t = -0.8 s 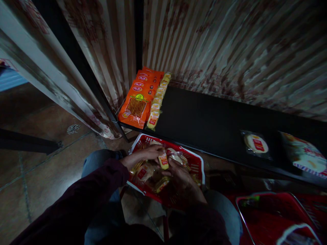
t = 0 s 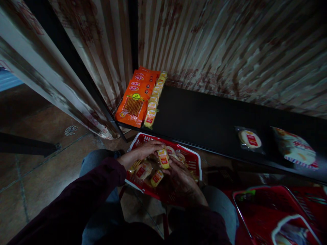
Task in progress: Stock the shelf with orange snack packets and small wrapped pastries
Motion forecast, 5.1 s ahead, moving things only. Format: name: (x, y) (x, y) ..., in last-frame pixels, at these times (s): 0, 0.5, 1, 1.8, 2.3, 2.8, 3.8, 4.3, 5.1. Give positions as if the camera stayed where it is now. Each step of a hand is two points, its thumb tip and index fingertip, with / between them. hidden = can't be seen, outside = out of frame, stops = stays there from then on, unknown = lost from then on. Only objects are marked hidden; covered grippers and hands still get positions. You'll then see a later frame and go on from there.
left hand: (167, 147)/(167, 150) (166, 146)/(165, 148) (165, 148)/(165, 148) (165, 148)/(164, 148) (168, 148)/(165, 149) (167, 148)/(164, 148) (165, 147)/(162, 156) (165, 153)/(165, 158) (162, 154)/(165, 155)
right hand: (169, 161)/(165, 156) (168, 163)/(168, 157) (167, 164)/(169, 160) (167, 164)/(169, 159) (172, 162)/(170, 157) (172, 161)/(169, 156) (171, 162)/(173, 160) (168, 165)/(171, 162) (168, 162)/(169, 159)

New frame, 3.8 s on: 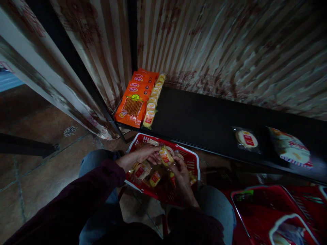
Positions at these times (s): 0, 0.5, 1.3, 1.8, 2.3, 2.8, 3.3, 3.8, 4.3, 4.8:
left hand: (164, 147)/(161, 155) (164, 153)/(163, 157) (161, 154)/(164, 155) (166, 153)/(165, 156) (165, 149)/(166, 154) (165, 149)/(164, 152) (169, 155)/(167, 156) (169, 155)/(165, 158) (166, 159)/(162, 159) (164, 158)/(161, 159)
right hand: (169, 162)/(171, 160) (167, 164)/(170, 162) (167, 162)/(167, 159) (166, 162)/(166, 159) (168, 162)/(167, 158) (163, 164)/(165, 155) (167, 161)/(165, 157) (171, 162)/(170, 154) (165, 163)/(165, 154) (166, 162)/(165, 157)

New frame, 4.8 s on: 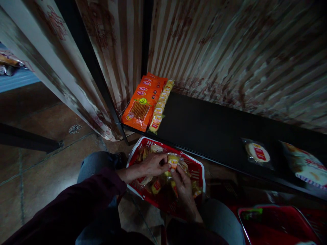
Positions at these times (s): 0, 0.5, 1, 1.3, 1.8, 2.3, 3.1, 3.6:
small yellow wrapped pastry: (173, 161) (169, 143) (159, 128) (158, 127) (157, 124) (158, 122) (159, 119) (159, 119)
left hand: (169, 165)/(165, 166) (162, 146)/(162, 145) (152, 130)/(153, 129) (152, 129)/(151, 124) (152, 128)/(153, 122) (155, 123)/(152, 115) (158, 121)/(153, 110) (162, 123)/(151, 109)
right hand: (171, 169)/(169, 164) (163, 150)/(164, 145) (157, 133)/(157, 127) (157, 131)/(157, 126) (157, 130)/(161, 121) (157, 128)/(161, 118) (159, 129)/(161, 120) (160, 127)/(160, 120)

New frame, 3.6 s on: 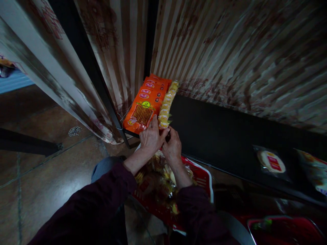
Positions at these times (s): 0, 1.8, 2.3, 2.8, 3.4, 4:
right hand: (164, 133)/(165, 126) (180, 91)/(174, 91) unknown

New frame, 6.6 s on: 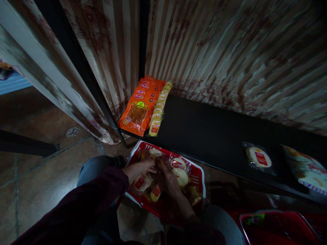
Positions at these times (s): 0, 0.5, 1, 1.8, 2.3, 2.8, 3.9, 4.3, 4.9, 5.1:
small yellow wrapped pastry: hidden (160, 165) (165, 168) (167, 167) (170, 170) (169, 170) (170, 171) (175, 169) (177, 168) (178, 164)
left hand: (156, 165)/(157, 157) (158, 159)/(162, 157) (161, 156)/(161, 157) (169, 152)/(164, 160) (172, 156)/(169, 160) (171, 156)/(166, 159) (169, 155)/(166, 158) (178, 156)/(173, 157) (180, 158)/(174, 158) (180, 160)/(173, 160)
right hand: (159, 174)/(159, 159) (162, 169)/(162, 161) (170, 170)/(166, 163) (169, 171)/(162, 164) (174, 169)/(165, 168) (175, 169)/(167, 164) (176, 172)/(168, 162) (180, 172)/(173, 161) (179, 174)/(178, 162) (179, 173)/(181, 165)

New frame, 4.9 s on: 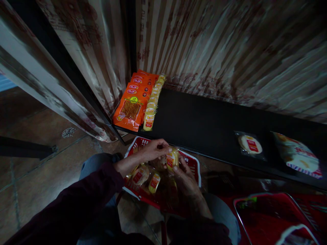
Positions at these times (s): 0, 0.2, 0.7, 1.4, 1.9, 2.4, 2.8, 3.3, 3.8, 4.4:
small yellow wrapped pastry: (172, 159) (173, 156) (172, 157) (175, 152) (176, 153) (176, 152) (176, 154) (178, 140) (173, 128) (173, 116)
left hand: (174, 150)/(169, 150) (174, 151)/(168, 153) (172, 157)/(171, 152) (170, 153)/(175, 146) (176, 153)/(175, 149) (179, 153)/(171, 148) (184, 157)/(172, 154) (174, 149)/(177, 142) (169, 137)/(173, 129) (172, 125)/(174, 117)
right hand: (174, 165)/(173, 154) (174, 164)/(176, 156) (169, 164)/(175, 158) (175, 163)/(180, 159) (177, 164)/(181, 156) (175, 162)/(183, 152) (173, 161)/(181, 150) (180, 148)/(185, 140) (174, 138)/(176, 131) (173, 125)/(174, 120)

